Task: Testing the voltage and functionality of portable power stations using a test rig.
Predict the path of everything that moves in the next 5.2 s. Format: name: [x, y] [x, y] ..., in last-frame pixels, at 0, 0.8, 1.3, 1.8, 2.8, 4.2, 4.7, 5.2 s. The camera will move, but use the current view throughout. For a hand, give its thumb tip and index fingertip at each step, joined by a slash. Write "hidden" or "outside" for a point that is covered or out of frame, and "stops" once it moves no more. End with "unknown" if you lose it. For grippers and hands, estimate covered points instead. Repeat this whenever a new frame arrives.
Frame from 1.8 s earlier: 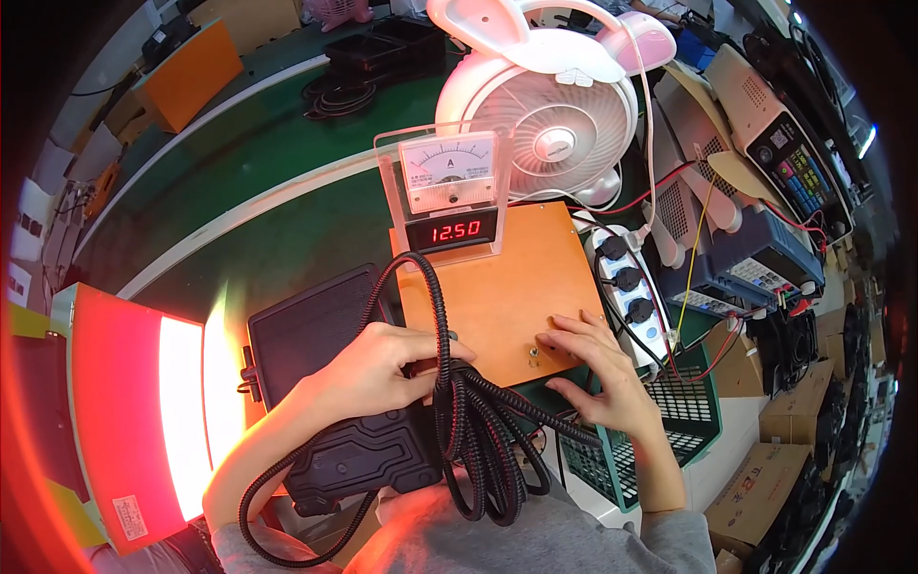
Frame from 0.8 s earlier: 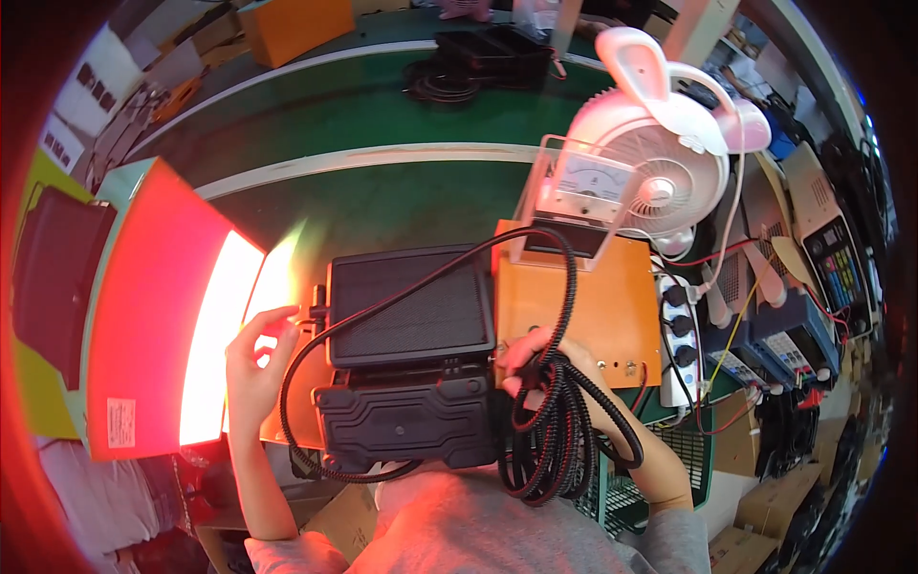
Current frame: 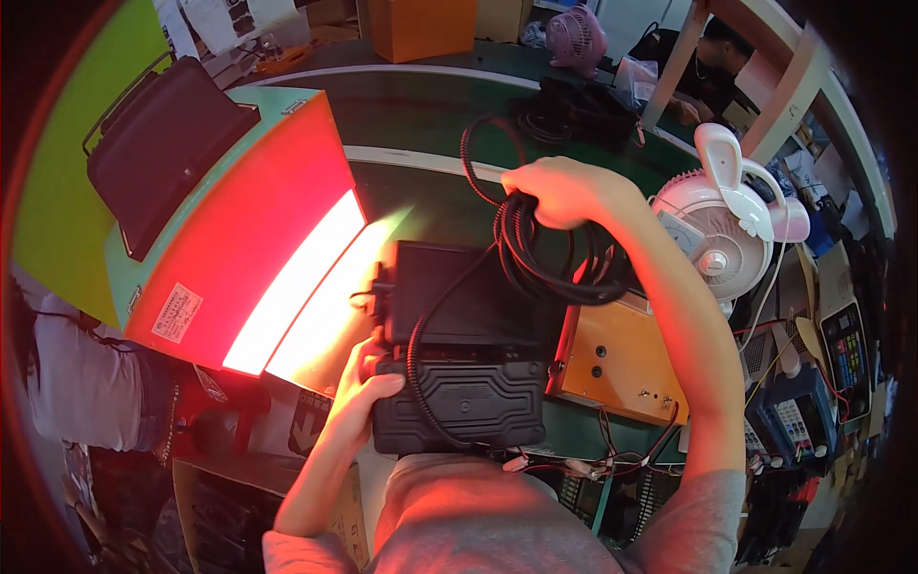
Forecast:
black portable power station with panel: [462, 352] [372, 347] [347, 341] [329, 301] [320, 293] [411, 355] [414, 335] [408, 343]
coiled black corrugated cable: [552, 237] [524, 227] stops
left hand: [398, 375]/[388, 333] [298, 385]/[324, 362] [266, 367]/[291, 339] [250, 313]/[250, 295] [248, 302]/[253, 288] [429, 450]/[440, 437] [417, 440]/[413, 375] [434, 440]/[437, 353]
right hand: [544, 204]/[518, 197] [571, 377]/[544, 340] [641, 408]/[638, 386] [616, 426]/[621, 401] [613, 429]/[618, 404] [540, 470]/[546, 435] [492, 434]/[490, 424] [539, 355]/[537, 342]

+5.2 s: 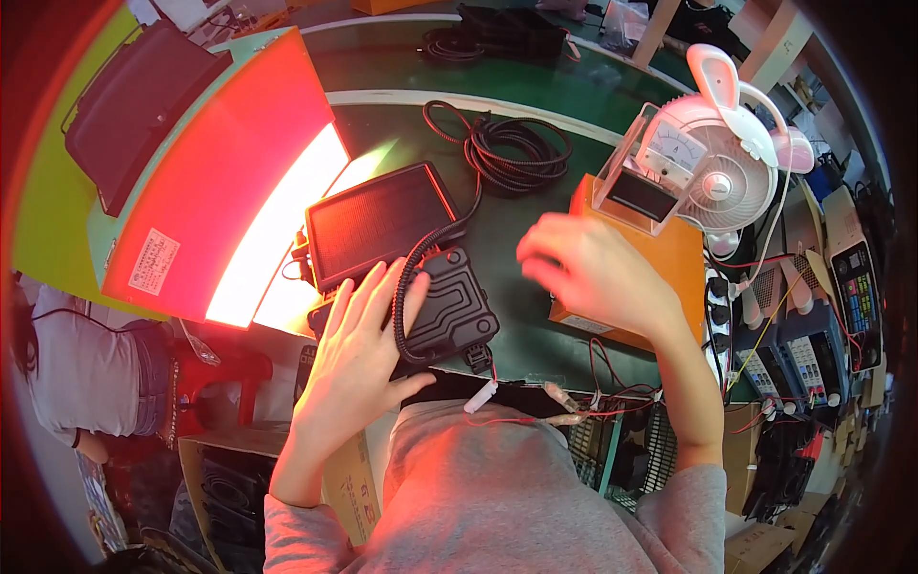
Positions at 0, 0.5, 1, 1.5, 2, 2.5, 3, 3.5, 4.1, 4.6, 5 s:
black portable power station with panel: [394, 273] [388, 277] [388, 277] [388, 277] [388, 277] [388, 277] [409, 238] [451, 155] [503, 58] [574, 65] [574, 65]
black portable power station with panel: [514, 32] [514, 32] [514, 32] [514, 32] [514, 32] [514, 32] [514, 32] [514, 32] [514, 32] [456, 13] [451, 25]
coiled black corrugated cable: [514, 151] [514, 151] [514, 151] [514, 151] [514, 151] [514, 151] [519, 134] [525, 112] [516, 36] [573, 41] [573, 41]
alligator test clip on black lead: [559, 395] [530, 382] [546, 374] [510, 312] stops
alligator test clip on red lead: [564, 419] [564, 419] [564, 419] [564, 419] [538, 439] [544, 408] stops
left hand: [428, 375]/[422, 273] [505, 388]/[501, 376] [509, 378]/[499, 378] [513, 427]/[518, 408] [513, 436]/[509, 432] [402, 431]/[374, 374] [406, 323]/[377, 233] [403, 187]/[451, 156] [466, 56]/[490, 55] [467, 26]/[460, 9] [428, 38]/[437, 20]
right hand: [535, 272]/[533, 258] [543, 392]/[543, 380] [556, 388]/[559, 378] [553, 394]/[569, 327] [544, 447]/[542, 427] [573, 413]/[586, 358] [507, 128]/[520, 123] [527, 123]/[523, 111] [586, 201]/[591, 136] [588, 275]/[577, 209] [591, 281]/[581, 217]

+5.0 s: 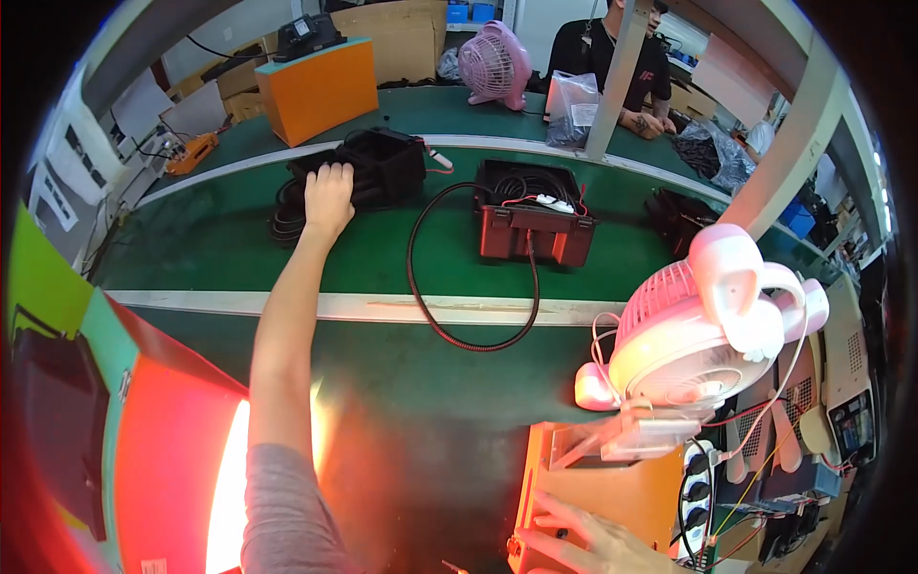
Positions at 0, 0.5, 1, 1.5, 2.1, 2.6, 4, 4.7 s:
black portable power station with panel: [366, 168] [257, 220] [177, 543] [233, 491] [333, 546] [379, 560] [385, 556] [385, 556]
coiled black corrugated cable: [291, 210] [377, 278] outside outside outside [410, 490] stops
alligator test clip on black lead: [456, 568] [456, 568] [456, 568] hidden hidden hidden outside outside
left hand: [341, 195]/[346, 171] [253, 332]/[203, 317] outside outside/[244, 559] outside outside/[487, 532] outside outside
right hand: [539, 571]/[525, 528] outside/[496, 572] outside/[464, 500] outside outside [466, 472]/[407, 451] outside outside

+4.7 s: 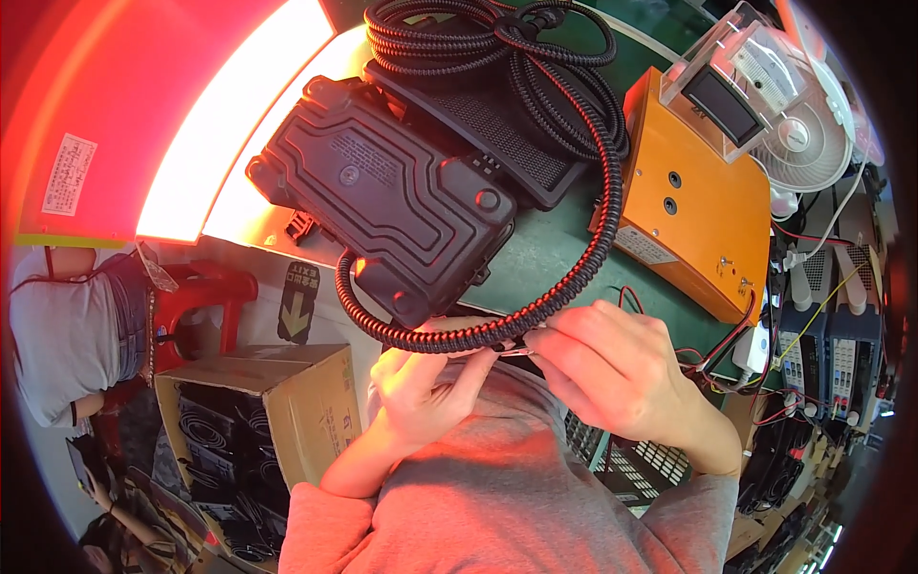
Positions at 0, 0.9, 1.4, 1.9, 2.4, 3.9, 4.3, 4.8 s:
alligator test clip on black lead: [525, 347] [524, 343] [575, 301] stops
alligator test clip on red lead: hidden hidden hidden hidden [577, 354] [549, 361] [542, 362] [520, 367]
left hand: [479, 341]/[480, 338] [484, 333]/[490, 332] [487, 329]/[488, 320] [458, 374]/[467, 375] [459, 340]/[471, 311] [504, 369]/[494, 351] [496, 370]/[498, 342] [496, 366]/[492, 357]
right hand: [552, 364]/[548, 340] [555, 366]/[544, 339] [618, 456]/[624, 404] [547, 391]/[562, 379] [547, 383]/[522, 351] [542, 384]/[534, 358] [543, 373]/[540, 354] [544, 385]/[532, 358]

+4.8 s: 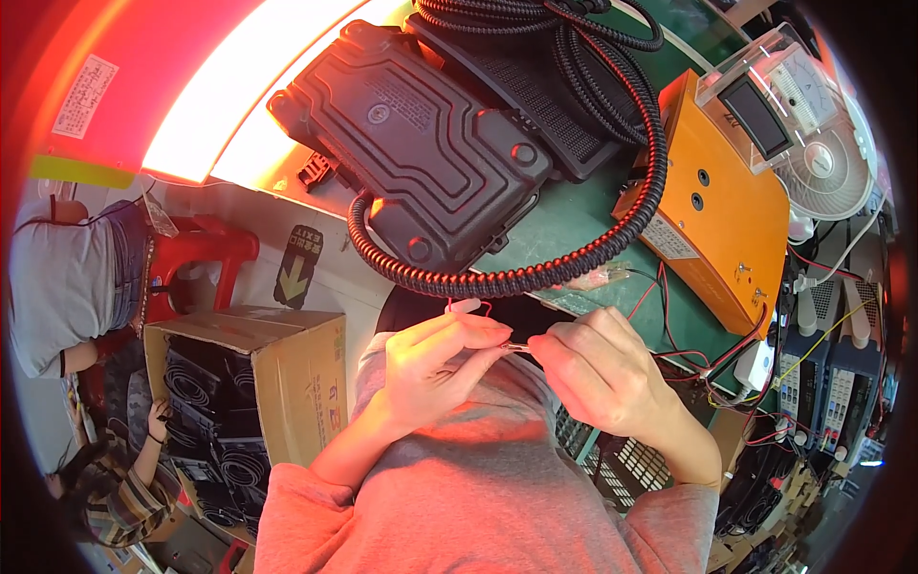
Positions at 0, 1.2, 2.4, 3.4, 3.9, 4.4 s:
black portable power station with panel: [448, 126] [448, 126] [489, 139] [522, 168] [526, 158] [539, 147]
alligator test clip on red lead: [525, 347] [521, 346] [548, 350] [628, 362] stops
left hand: [500, 344]/[498, 333] [507, 352]/[499, 339] [342, 145]/[457, 52] [499, 258]/[572, 120] [497, 273]/[573, 111] [485, 280]/[569, 109]
right hand: [549, 369]/[541, 338] [550, 369]/[544, 346] [575, 329]/[575, 317] [508, 321]/[503, 295] [544, 378]/[531, 336] [725, 310]/[745, 246]

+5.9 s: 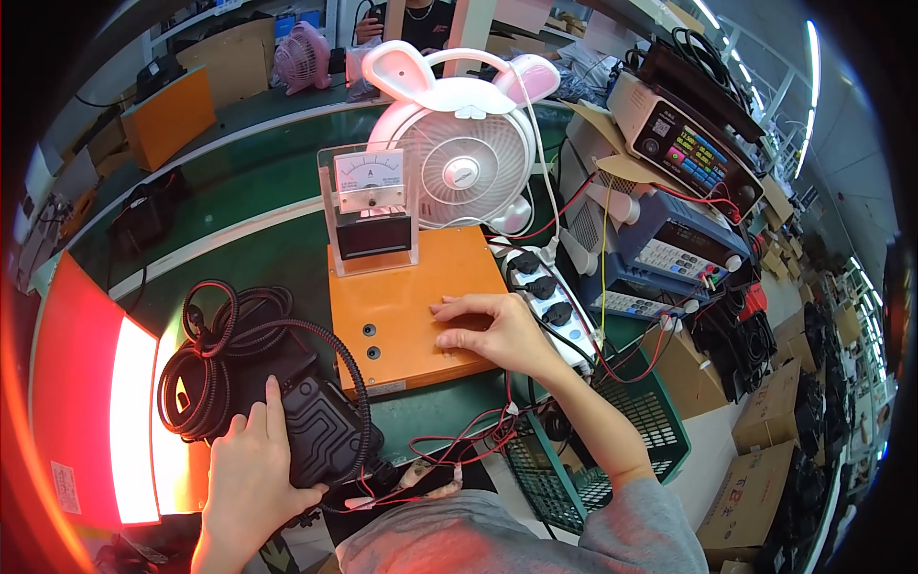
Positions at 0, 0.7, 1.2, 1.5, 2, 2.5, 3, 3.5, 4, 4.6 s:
black portable power station with panel: hidden [294, 400] [293, 400] [294, 399] [279, 410] stops
coiled black corrugated cable: [215, 359] [215, 359] [215, 359] [215, 359] [215, 359] [218, 324] [369, 317] [365, 310] [352, 317] [389, 357]
right hand: [443, 336]/[443, 315] [415, 521]/[404, 508] [340, 520]/[317, 500] [333, 517]/[321, 503] [349, 489]/[289, 432] [243, 303]/[198, 293] [363, 313]/[371, 312] [371, 319]/[367, 309] [347, 342]/[354, 328] [486, 349]/[468, 307]

